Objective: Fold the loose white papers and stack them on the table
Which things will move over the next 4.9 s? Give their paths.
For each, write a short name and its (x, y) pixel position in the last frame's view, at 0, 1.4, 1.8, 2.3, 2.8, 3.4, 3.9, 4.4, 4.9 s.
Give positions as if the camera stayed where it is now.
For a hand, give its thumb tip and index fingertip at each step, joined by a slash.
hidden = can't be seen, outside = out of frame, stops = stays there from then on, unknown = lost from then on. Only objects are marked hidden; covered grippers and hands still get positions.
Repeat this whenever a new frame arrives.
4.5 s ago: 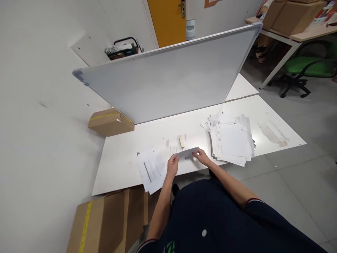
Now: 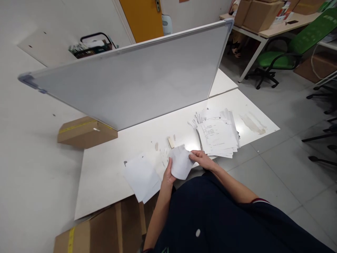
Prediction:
white printed paper sheets: (181, 162) (184, 148) (179, 156) (176, 152) (176, 155) (174, 154) (176, 161) (179, 161) (186, 160)
left hand: (172, 158)/(179, 158) (168, 156)/(168, 158) (167, 156)/(170, 157) (167, 160)/(167, 158) (167, 161)/(168, 158) (164, 160)/(163, 158) (171, 164)/(172, 162) (169, 163)/(169, 163) (170, 163)/(168, 160)
right hand: (190, 156)/(188, 159) (195, 142)/(193, 143) (188, 151)/(189, 155) (185, 149)/(183, 149) (183, 153)/(182, 153) (183, 152)/(180, 151) (186, 157)/(184, 158) (186, 155)/(185, 155) (193, 157)/(193, 157)

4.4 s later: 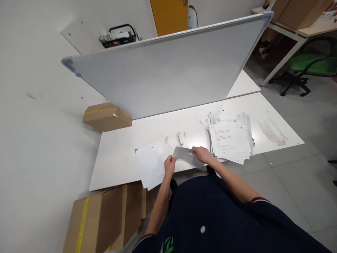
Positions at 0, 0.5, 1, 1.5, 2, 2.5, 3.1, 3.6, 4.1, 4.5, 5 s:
white printed paper sheets: (187, 157) (194, 157) (194, 153) (194, 153) (182, 161) (147, 165) stops
white sheets with dark stripe: hidden hidden hidden hidden hidden hidden (217, 140) (188, 155) (185, 158) (173, 153) (186, 152)
left hand: (176, 157)/(176, 158) (177, 157)/(176, 154) (181, 150)/(180, 143) (181, 152)/(181, 143) (175, 163)/(175, 163) (141, 169)/(134, 169) (162, 161)/(155, 155) (178, 152)/(180, 151) (173, 153)/(174, 152) (163, 152)/(166, 152) (170, 151)/(172, 149)
right hand: (195, 152)/(193, 153) (200, 156)/(200, 156) (198, 153)/(198, 153) (198, 153)/(199, 153) (188, 160)/(188, 161) (219, 144)/(224, 141) (221, 140)/(219, 142) (202, 152)/(201, 156) (196, 153)/(201, 157) (213, 141)/(209, 139) (197, 146)/(196, 149)

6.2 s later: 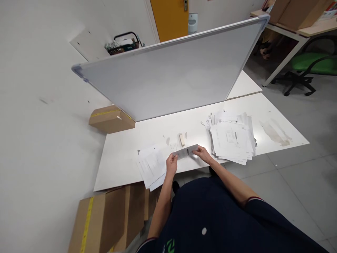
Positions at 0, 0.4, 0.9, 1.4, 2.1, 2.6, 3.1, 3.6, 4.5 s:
white sheets with dark stripe: (186, 151) (186, 155) (186, 157) (194, 159) (195, 153) (195, 156) (152, 164) stops
white printed form sheets: hidden hidden hidden hidden hidden hidden (229, 139) (229, 140) (196, 156)
left hand: (177, 155)/(176, 160) (179, 160)/(175, 153) (181, 161)/(182, 159) (177, 157)/(176, 156) (183, 151)/(182, 144) (184, 154)/(179, 152) (146, 165)/(146, 167) (147, 167)/(136, 166) (183, 153)/(191, 154)
right hand: (193, 151)/(191, 149) (197, 152)/(195, 153) (196, 156)/(193, 156) (200, 157)/(199, 157) (201, 153)/(200, 153) (200, 156)/(199, 156) (198, 154)/(198, 153) (214, 146)/(220, 143) (208, 146)/(208, 150)

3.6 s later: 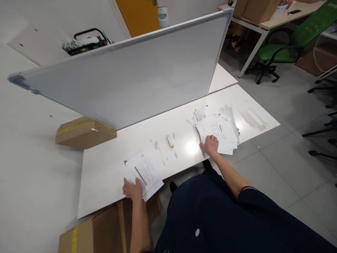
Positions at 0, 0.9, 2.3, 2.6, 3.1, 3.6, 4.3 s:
white printed form sheets: (215, 134) (186, 157) (178, 158) (178, 158) (168, 157) (170, 156) (176, 154)
left hand: (137, 178)/(124, 179) (172, 156)/(181, 155) (166, 155)/(169, 153) (165, 156)/(165, 152) (158, 158)/(159, 157) (162, 158)/(156, 153) (166, 158)/(166, 155)
right hand: (202, 142)/(207, 138) (195, 145)/(196, 149) (189, 143)/(188, 149) (190, 143)/(193, 149) (193, 139)/(196, 145) (183, 153)/(181, 153) (183, 152)/(180, 148)

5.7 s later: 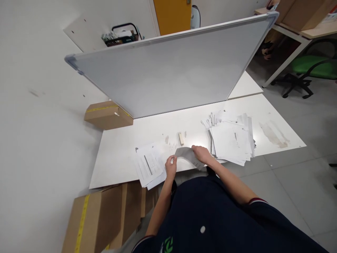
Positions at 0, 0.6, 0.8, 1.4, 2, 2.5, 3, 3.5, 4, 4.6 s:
white printed form sheets: (189, 156) (194, 156) (195, 155) (195, 156) (149, 165) stops
white sheets with dark header: hidden hidden hidden hidden hidden hidden (215, 140) (188, 152) (187, 154) (185, 151)
left hand: (176, 158)/(175, 156) (180, 159)/(177, 153) (182, 154)/(179, 146) (183, 152)/(179, 148) (144, 168)/(143, 169) (160, 163)/(152, 159) (169, 162)/(164, 156) (172, 151)/(179, 149) (170, 150)/(176, 147) (170, 151)/(171, 150)
right hand: (196, 152)/(193, 150) (200, 155)/(199, 155) (200, 155)/(199, 154) (200, 156)/(199, 155) (194, 155)/(194, 155) (215, 148)/(220, 145) (220, 145)/(218, 147) (203, 151)/(204, 155) (201, 153)/(202, 158) (198, 151)/(201, 156)

